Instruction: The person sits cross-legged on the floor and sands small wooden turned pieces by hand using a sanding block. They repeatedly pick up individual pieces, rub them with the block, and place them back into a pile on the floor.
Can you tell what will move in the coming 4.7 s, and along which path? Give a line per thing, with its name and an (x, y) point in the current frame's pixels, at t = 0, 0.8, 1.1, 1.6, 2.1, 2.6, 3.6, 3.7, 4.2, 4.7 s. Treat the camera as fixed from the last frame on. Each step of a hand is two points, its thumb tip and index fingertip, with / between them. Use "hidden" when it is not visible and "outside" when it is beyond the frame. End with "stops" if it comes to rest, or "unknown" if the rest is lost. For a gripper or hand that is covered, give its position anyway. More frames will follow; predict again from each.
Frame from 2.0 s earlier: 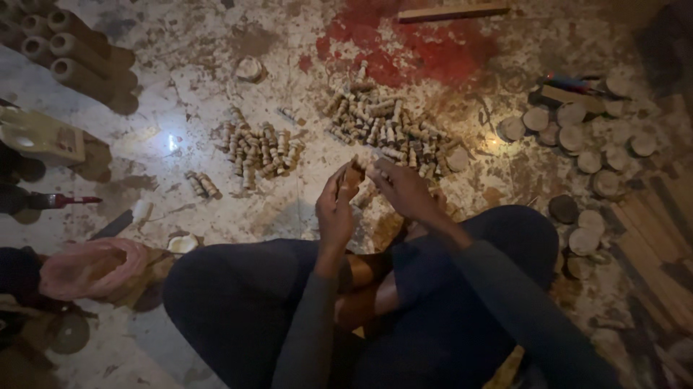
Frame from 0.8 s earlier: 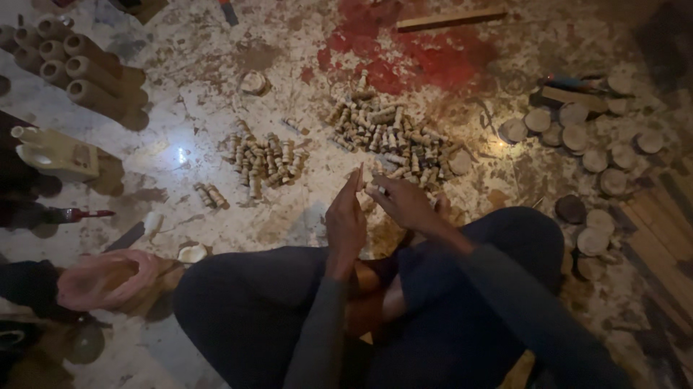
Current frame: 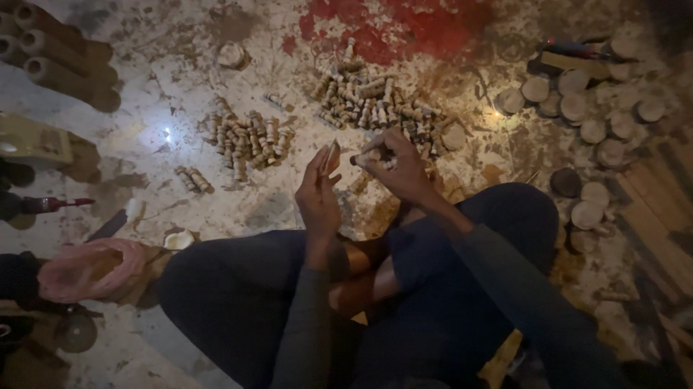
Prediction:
small brown sanding block: (332, 158) (336, 157) (350, 160) (350, 160) (356, 160) (356, 158) (352, 159) stops
left hand: (324, 169)/(324, 148) (330, 168)/(330, 150) (340, 171)/(342, 149) (341, 174)/(343, 151) (345, 177)/(352, 150) (345, 176)/(355, 148) (347, 170)/(349, 144) (347, 170)/(348, 146) (348, 170)/(351, 147) (343, 167)/(345, 147)

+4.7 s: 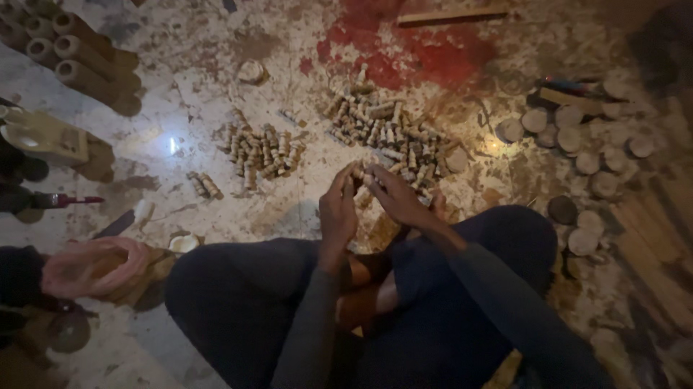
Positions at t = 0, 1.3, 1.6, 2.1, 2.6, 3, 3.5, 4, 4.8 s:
small brown sanding block: (355, 175) (350, 174) (360, 173) (359, 177) (356, 173) (360, 175) (361, 173) (356, 171) (340, 176)
left hand: (350, 181)/(353, 163) (345, 181)/(349, 163) (350, 191)/(359, 163) (352, 192)/(357, 166) (352, 189)/(358, 164) (352, 194)/(361, 163) (355, 196)/(362, 163) (351, 198)/(357, 162) (331, 184)/(335, 166)

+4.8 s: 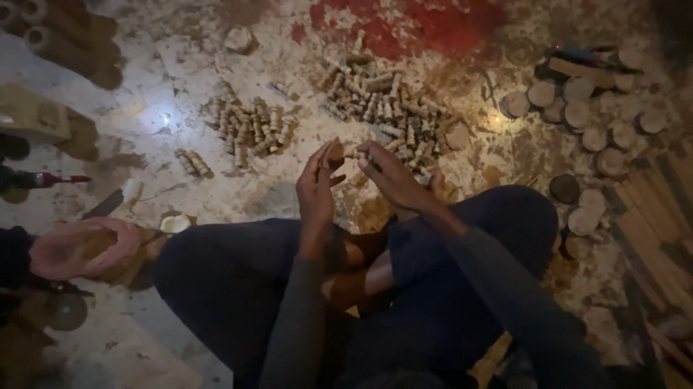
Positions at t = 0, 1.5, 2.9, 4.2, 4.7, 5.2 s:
right hand: (359, 161)/(357, 151) (357, 163)/(365, 165) (356, 169)/(360, 166) (357, 166)/(360, 157) (355, 172)/(351, 150) (357, 170)/(358, 163)

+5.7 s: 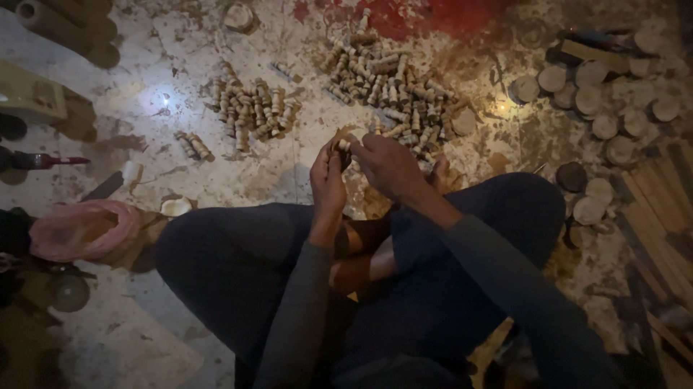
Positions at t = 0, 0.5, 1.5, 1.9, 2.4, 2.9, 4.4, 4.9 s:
small brown sanding block: (340, 144) (323, 137) (351, 133) (344, 137) (349, 137) stops
small turned wooden piece: (349, 146) (365, 128) (364, 150) (360, 144) (363, 139) (359, 144) (374, 135) (369, 142)
left hand: (336, 151)/(342, 135) (317, 147)/(317, 125) (346, 160)/(350, 123) (341, 148)/(342, 121) (342, 146)/(345, 128) (346, 152)/(346, 127) stops
right hand: (363, 161)/(356, 145) (369, 134)/(363, 121) (363, 147)/(364, 129) (360, 147)/(354, 137) (360, 140)/(364, 126) (361, 147)/(362, 143) (370, 143)/(373, 141) (365, 143)/(369, 140)

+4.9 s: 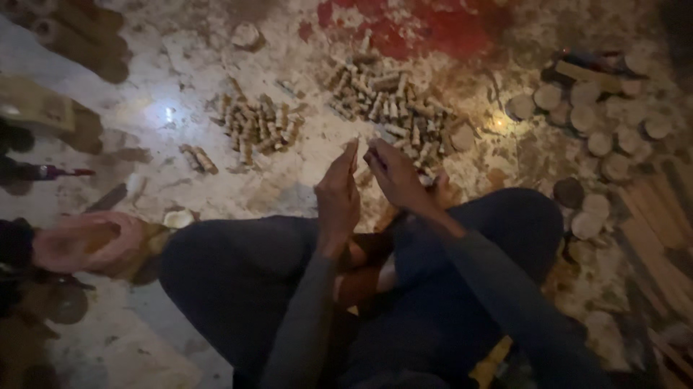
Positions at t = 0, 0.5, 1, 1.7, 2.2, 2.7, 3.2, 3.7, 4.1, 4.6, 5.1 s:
small brown sanding block: (354, 152) (337, 157) (340, 155) (339, 155) (334, 151) (353, 154) (358, 155) (359, 156) (356, 152) (357, 148) (331, 149)
small turned wooden piece: (370, 157) (357, 152) (358, 157) (369, 150) (378, 152) (377, 157) (381, 156) (376, 156) (374, 159) (374, 154) (370, 147)
left hand: (347, 169)/(353, 140) (332, 164)/(335, 139) (331, 159)/(335, 143) (330, 163)/(335, 145) (330, 159)/(329, 139) (347, 170)/(357, 144) (353, 175)/(357, 143) (353, 171)/(358, 145) (353, 170)/(358, 142) (350, 167)/(355, 137) (330, 165)/(331, 136)
right hand: (366, 157)/(370, 155) (363, 160)/(360, 154) (360, 163)/(358, 153) (368, 155)/(372, 147) (372, 156)/(376, 147) (368, 158)/(370, 154) (369, 159)/(370, 153) (369, 159)/(370, 143) (367, 159)/(370, 140) (366, 158)/(369, 138) (371, 155)/(368, 147)

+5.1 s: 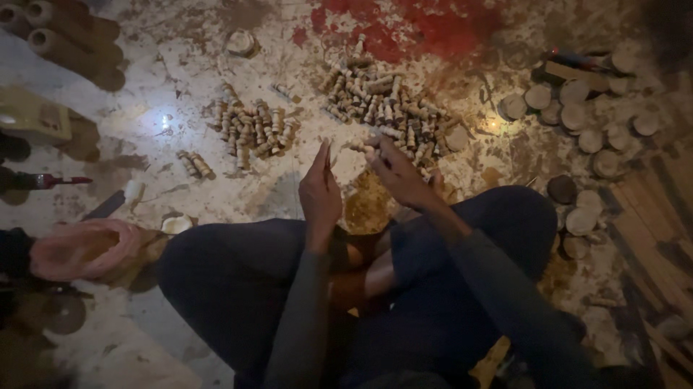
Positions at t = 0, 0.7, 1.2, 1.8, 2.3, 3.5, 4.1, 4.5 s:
small brown sanding block: (328, 152) (341, 153) (347, 153) (349, 151) (328, 154) (340, 158) (345, 156) (349, 157)
small turned wooden piece: (366, 149) (363, 153) (369, 159) (366, 165) (357, 153) (361, 161) (366, 163) (368, 155)
left hand: (327, 168)/(327, 139) (333, 163)/(337, 143) (343, 170)/(342, 138) (342, 171)/(344, 137) (329, 167)/(326, 139) (337, 170)/(341, 147) (337, 169)/(341, 145) (353, 171)/(353, 147)
right hand: (368, 157)/(365, 149) (362, 162)/(362, 150) (361, 166)/(363, 149) (361, 166)/(365, 141) (361, 164)/(357, 162) (359, 168)/(359, 158) (358, 167)/(367, 156) (366, 158)/(369, 156)

